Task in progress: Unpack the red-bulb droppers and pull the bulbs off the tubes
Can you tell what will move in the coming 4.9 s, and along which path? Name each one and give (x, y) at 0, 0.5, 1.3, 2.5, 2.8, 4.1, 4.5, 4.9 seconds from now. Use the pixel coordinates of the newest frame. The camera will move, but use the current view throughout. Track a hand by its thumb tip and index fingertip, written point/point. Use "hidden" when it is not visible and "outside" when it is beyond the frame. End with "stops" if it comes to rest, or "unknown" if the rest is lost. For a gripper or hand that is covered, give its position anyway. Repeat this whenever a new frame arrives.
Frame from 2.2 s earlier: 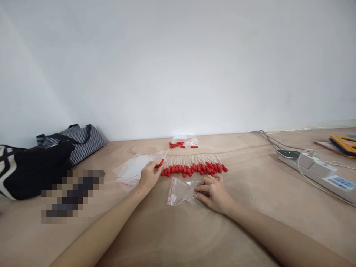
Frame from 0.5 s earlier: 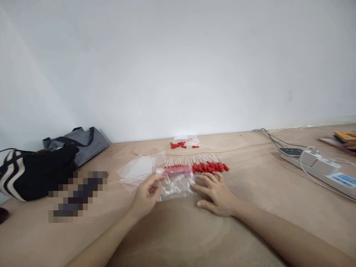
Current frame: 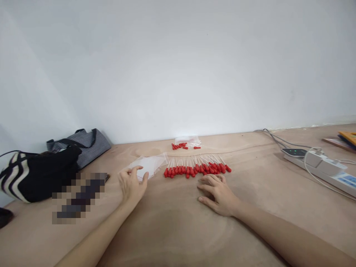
red-bulb dropper: hidden hidden (177, 171) (185, 187) (186, 190) (167, 181) (164, 188) (165, 183)
left hand: (147, 173)/(143, 168) (178, 216)/(185, 194) (183, 170)/(186, 168) (185, 189)/(187, 188) (183, 189)/(184, 193) (164, 184)/(169, 178) (167, 187)/(169, 188) (165, 184)/(168, 182)
right hand: (200, 200)/(197, 189) (201, 210)/(192, 189) (202, 203)/(195, 191) (190, 188)/(188, 188) (191, 189)/(191, 191) (196, 184)/(187, 179) (188, 187)/(184, 189) (182, 187)/(179, 188)

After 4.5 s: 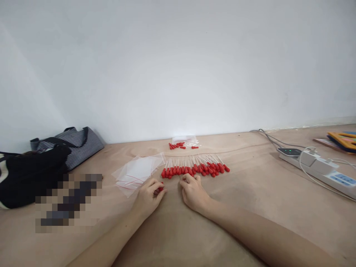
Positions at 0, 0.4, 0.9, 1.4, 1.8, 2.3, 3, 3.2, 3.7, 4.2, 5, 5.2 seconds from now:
red-bulb dropper: (164, 173) (164, 173) (164, 173) (164, 173) (164, 173) (164, 173) (164, 173) (164, 173) (164, 173) (155, 172) (186, 191) (187, 192)
red-bulb dropper: hidden hidden (168, 174) (177, 184) (185, 193) (186, 196) (162, 180) (159, 181) (165, 183) stops
left hand: (164, 189)/(166, 190) (162, 185)/(166, 183) (172, 174)/(172, 173) (172, 189)/(176, 184) (186, 201)/(187, 190) (182, 195)/(184, 199) (159, 183)/(163, 178) (159, 184)/(163, 174) (163, 184)/(164, 180) (155, 173)/(154, 175) (186, 194)/(188, 189) (185, 192)/(187, 193)
right hand: (186, 188)/(181, 190) (180, 188)/(177, 189) (201, 183)/(197, 184) (195, 186)/(191, 175) (192, 192)/(188, 188) (192, 196)/(191, 197) (198, 187)/(189, 178) (194, 186)/(184, 180) (184, 189)/(177, 182) (193, 190)/(187, 185) (192, 191)/(189, 190) (191, 192)/(190, 194)

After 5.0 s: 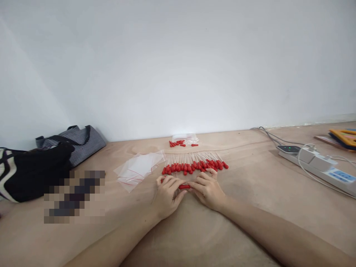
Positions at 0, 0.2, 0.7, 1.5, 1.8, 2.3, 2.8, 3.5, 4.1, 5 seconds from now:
red-bulb dropper: (185, 187) (185, 188) (186, 190) (154, 177) (159, 178) (170, 180) stops
red-bulb dropper: hidden hidden hidden (164, 171) (164, 171) (164, 171) (165, 170) (179, 184) (184, 186) (185, 193)
left hand: (185, 190)/(187, 185) (184, 188)/(186, 188) (178, 188)/(181, 192) (157, 179)/(156, 180) (163, 179)/(160, 180) (163, 178)/(162, 179) (170, 169)/(166, 171) (175, 187)/(177, 186) (182, 188)/(187, 184) (178, 192)/(183, 193)
right hand: (190, 187)/(188, 186) (190, 188)/(189, 189) (193, 187)/(193, 192) (184, 179)/(183, 182) (180, 174)/(182, 174) (189, 171)/(190, 174) (201, 178)/(202, 182) (191, 192)/(184, 183) (194, 185)/(190, 187) (193, 191)/(192, 194)

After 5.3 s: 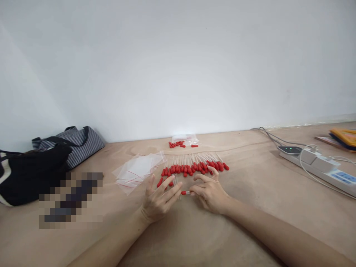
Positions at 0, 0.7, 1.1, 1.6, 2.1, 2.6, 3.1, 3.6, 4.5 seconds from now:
red-bulb dropper: (184, 193) (155, 177) (156, 180) hidden hidden hidden hidden hidden hidden
red-bulb dropper: hidden (164, 172) (164, 172) (164, 172) (169, 170) (174, 179) (188, 189) (186, 192) (166, 175)
left hand: (173, 191)/(181, 193) (161, 177)/(157, 176) (159, 178)/(158, 180) (162, 177)/(161, 177) (175, 170)/(171, 170) (170, 182)/(170, 182) (187, 193)/(190, 185) (181, 191)/(186, 191) (160, 176)/(164, 173)
right hand: (197, 191)/(193, 196) (186, 184)/(184, 181) (183, 180)/(183, 172) (185, 187)/(188, 191) (184, 183)/(188, 190) (196, 187)/(191, 176) (196, 187)/(193, 187) (195, 189)/(194, 193) (197, 179)/(196, 182)

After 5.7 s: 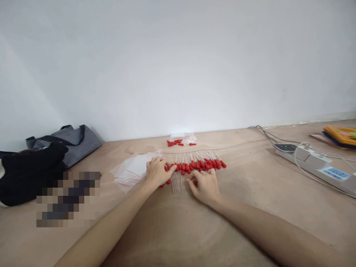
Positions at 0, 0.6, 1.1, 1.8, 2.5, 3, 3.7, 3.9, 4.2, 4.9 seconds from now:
red-bulb dropper: (167, 168) (171, 174) (182, 185) (183, 188) (164, 176) (156, 177) (157, 180) hidden hidden hidden
red-bulb dropper: hidden hidden hidden hidden hidden hidden (161, 171) (161, 171) (164, 171) (178, 189)
left hand: (175, 166)/(169, 169) (168, 176)/(167, 177) (180, 186)/(182, 183) (176, 187)/(182, 187) (162, 177)/(165, 175) (162, 177)/(156, 181) (157, 170)/(156, 172) (159, 169)/(158, 173) (162, 168)/(158, 176) (175, 191)/(175, 192)
right hand: (190, 179)/(192, 181) (199, 179)/(192, 171) (192, 183)/(187, 182) (191, 186)/(191, 190) (196, 176)/(195, 179) (186, 180)/(185, 177) (189, 179)/(191, 183) (196, 180)/(199, 185) (196, 179)/(198, 184) (191, 187)/(186, 183)

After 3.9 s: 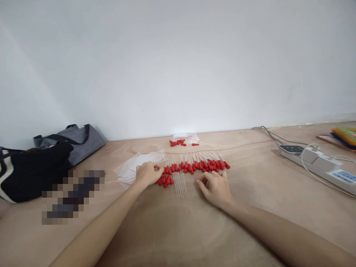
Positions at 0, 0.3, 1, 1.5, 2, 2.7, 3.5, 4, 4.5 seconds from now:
red-bulb dropper: (165, 170) (167, 170) (181, 189) (184, 186) (184, 189) (167, 173) (154, 175) stops
red-bulb dropper: hidden hidden hidden hidden hidden hidden (169, 170) (168, 168) (181, 179)
left hand: (162, 169)/(161, 172) (165, 167)/(161, 175) (178, 190)/(178, 192) (184, 186)/(185, 187) (183, 186)/(178, 191) (165, 174)/(168, 173) (162, 172)/(159, 172) (166, 169)/(165, 168) (177, 182)/(179, 182)
right hand: (199, 180)/(202, 185) (199, 179)/(202, 184) (195, 187)/(189, 183) (191, 185)/(190, 184) (192, 188)/(194, 190) (194, 179)/(193, 183) (194, 205)/(190, 187) (188, 193)/(188, 185) (192, 185)/(187, 175)

